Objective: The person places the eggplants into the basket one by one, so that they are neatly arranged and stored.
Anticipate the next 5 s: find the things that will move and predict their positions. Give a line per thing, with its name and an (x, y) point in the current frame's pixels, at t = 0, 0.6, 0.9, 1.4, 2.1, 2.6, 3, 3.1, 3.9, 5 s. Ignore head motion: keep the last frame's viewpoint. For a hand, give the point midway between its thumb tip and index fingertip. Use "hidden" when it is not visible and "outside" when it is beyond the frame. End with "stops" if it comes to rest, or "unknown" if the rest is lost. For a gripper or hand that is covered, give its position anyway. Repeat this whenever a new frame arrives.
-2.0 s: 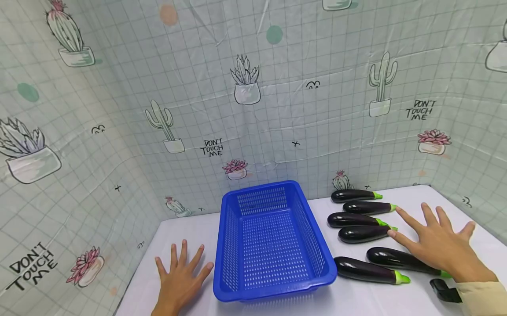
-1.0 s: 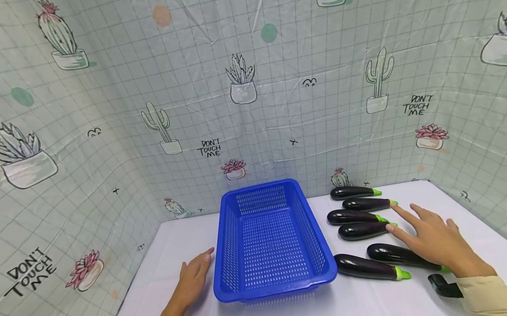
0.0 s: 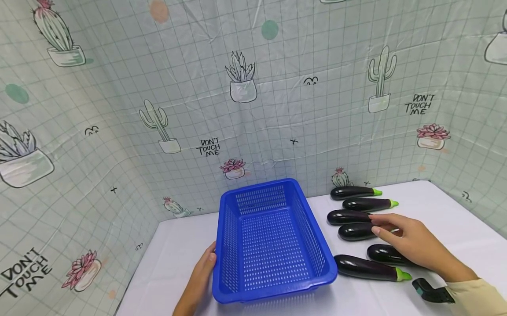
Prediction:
dark purple eggplant with green stem: (371, 269) (371, 269) (371, 269) (371, 269) (368, 268) (368, 263) (368, 256) (368, 252) (368, 247) (358, 240)
right hand: (370, 222) (350, 238) (348, 245) (348, 252) (353, 261) (354, 258) (354, 245) (354, 241) (357, 223) (351, 220)

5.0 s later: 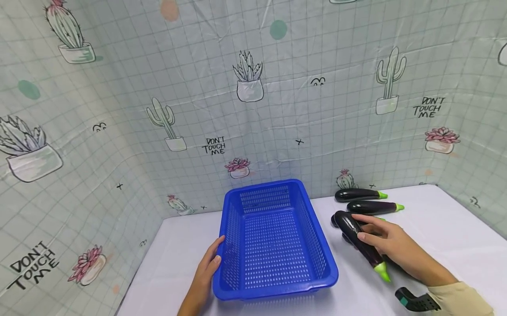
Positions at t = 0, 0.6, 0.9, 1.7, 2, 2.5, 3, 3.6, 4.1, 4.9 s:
dark purple eggplant with green stem: (362, 243) (346, 223) (340, 219) (329, 210) (323, 209) (317, 206) (313, 204) (305, 200) (301, 198) (294, 191)
right hand: (355, 223) (340, 205) (336, 202) (324, 194) (318, 192) (311, 191) (307, 189) (299, 187) (296, 185) (290, 181)

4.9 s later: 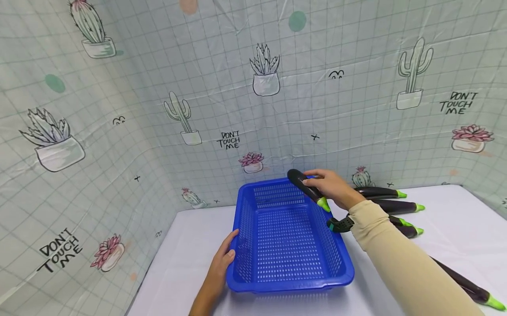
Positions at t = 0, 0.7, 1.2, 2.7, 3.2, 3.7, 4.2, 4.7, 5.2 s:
dark purple eggplant with green stem: (308, 189) (300, 189) (292, 191) (280, 198) (280, 203) (281, 207) stops
right hand: (304, 178) (295, 179) (287, 183) (278, 194) (278, 200) (279, 204) (279, 205) (279, 204) (278, 198)

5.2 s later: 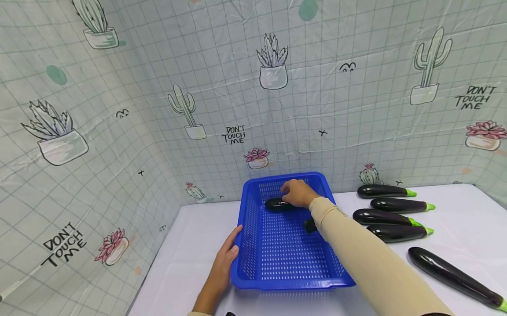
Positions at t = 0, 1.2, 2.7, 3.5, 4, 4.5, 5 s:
right hand: (283, 194) (300, 177) (354, 205) (391, 214) (415, 222) (426, 226) (434, 236)

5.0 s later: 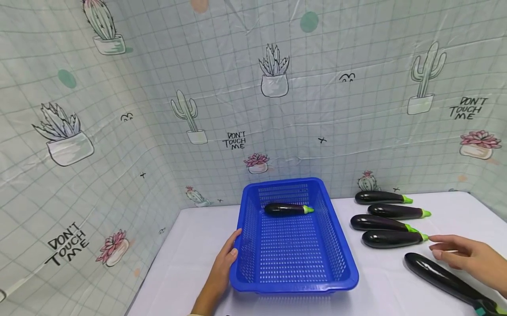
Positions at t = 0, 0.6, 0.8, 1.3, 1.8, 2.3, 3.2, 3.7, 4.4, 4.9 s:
long dark purple eggplant with green stem: (451, 283) (451, 283) (451, 283) (451, 283) (450, 281) (448, 280) (436, 256) (434, 253) (419, 247) (411, 243)
right hand: (430, 241) (435, 247) (436, 249) (435, 259) (435, 268) (433, 268) (429, 238) (427, 235) (410, 232) (405, 231)

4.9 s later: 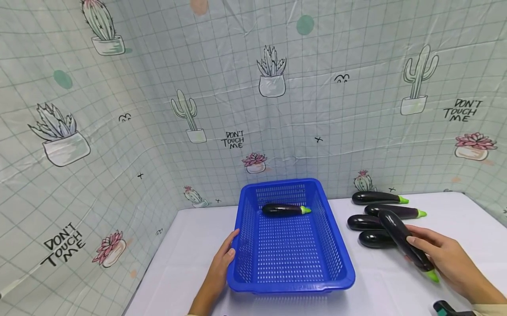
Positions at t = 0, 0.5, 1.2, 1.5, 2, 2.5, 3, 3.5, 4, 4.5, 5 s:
long dark purple eggplant with green stem: (406, 242) (402, 242) (388, 241) (384, 241) (377, 243) (373, 242) (364, 233) (350, 223) (335, 214) (321, 204) (307, 202)
right hand: (401, 231) (395, 229) (385, 229) (380, 228) (374, 231) (368, 229) (359, 221) (345, 213) (330, 206) (317, 198) (303, 195)

